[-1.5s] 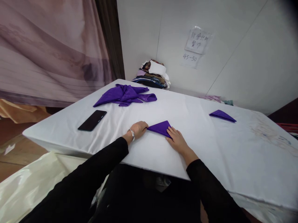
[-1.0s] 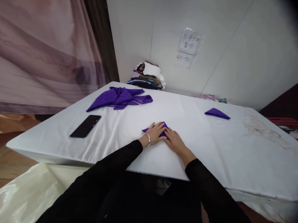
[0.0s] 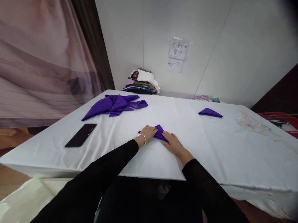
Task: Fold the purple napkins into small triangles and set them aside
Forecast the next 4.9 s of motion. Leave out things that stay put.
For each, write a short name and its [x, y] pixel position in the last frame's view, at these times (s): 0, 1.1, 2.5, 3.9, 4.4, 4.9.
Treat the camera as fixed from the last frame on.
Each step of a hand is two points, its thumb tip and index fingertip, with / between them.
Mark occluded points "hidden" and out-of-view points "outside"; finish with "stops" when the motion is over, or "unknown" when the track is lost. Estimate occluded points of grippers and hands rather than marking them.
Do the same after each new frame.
purple napkin folded into a triangle: [158, 133] [162, 144] [165, 147] [168, 140] stops
left hand: [152, 135]/[158, 132] [167, 136]/[167, 137] [174, 136]/[172, 139] [153, 137]/[150, 138] [152, 138]/[150, 135] [153, 140]/[151, 141]
right hand: [162, 142]/[161, 134] [172, 136]/[171, 134] [176, 133]/[176, 127] [183, 131]/[182, 135] stops

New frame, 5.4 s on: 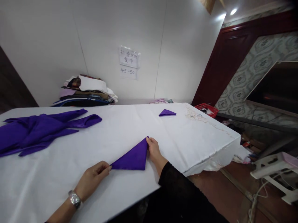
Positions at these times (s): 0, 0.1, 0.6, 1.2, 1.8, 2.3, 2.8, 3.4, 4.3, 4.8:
left hand: [113, 167]/[109, 173] [113, 166]/[109, 172] [114, 167]/[116, 162] [137, 153]/[133, 160] [123, 152]/[123, 154] [133, 160]/[133, 150] [132, 161]/[134, 149] [133, 160]/[133, 151] [125, 160]/[119, 148] [137, 158]/[130, 146]
right hand: [147, 138]/[147, 143] [147, 138]/[147, 143] [146, 138]/[147, 143] [144, 140]/[146, 145] [141, 142]/[142, 145] [142, 141]/[143, 141] [119, 165]/[117, 150] [129, 151]/[128, 143] stops

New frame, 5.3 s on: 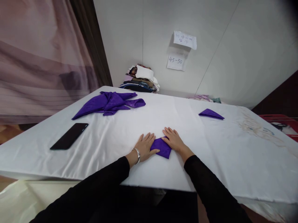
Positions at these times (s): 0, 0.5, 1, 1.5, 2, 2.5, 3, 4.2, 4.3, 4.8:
left hand: [159, 150]/[156, 137] [157, 140]/[153, 131] [159, 136]/[157, 129] [158, 139]/[159, 130] [159, 137]/[158, 130] [149, 138]/[149, 131] [161, 134]/[159, 128] [150, 138]/[150, 131] stops

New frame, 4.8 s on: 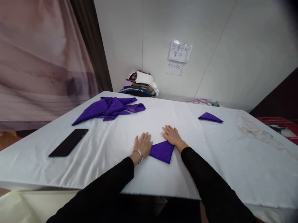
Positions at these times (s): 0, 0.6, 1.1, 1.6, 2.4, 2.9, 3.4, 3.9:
purple napkin folded into a triangle: [162, 151] [164, 151] [162, 151] [164, 151] [165, 150] [163, 150] [160, 141] [163, 141]
left hand: [151, 142]/[150, 135] [163, 141]/[161, 134] [147, 144]/[147, 137] [163, 146]/[161, 138] [166, 144]/[164, 141] [166, 141]/[164, 141] [164, 132]/[160, 132] [167, 134]/[165, 133]
right hand: [162, 133]/[163, 128] [163, 133]/[163, 128] [163, 133]/[163, 128] [163, 133]/[163, 127] [167, 130]/[167, 126] [175, 122]/[171, 123] [171, 130]/[171, 125] [169, 130]/[170, 129]

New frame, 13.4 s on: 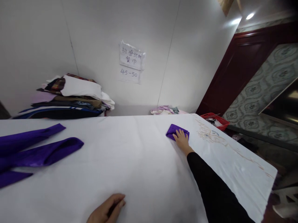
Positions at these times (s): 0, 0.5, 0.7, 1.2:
purple napkin folded into a triangle: [180, 135] [182, 145] stops
right hand: [174, 134]/[177, 130] [143, 186]/[138, 170] [126, 201]/[123, 182] [110, 222]/[109, 200]

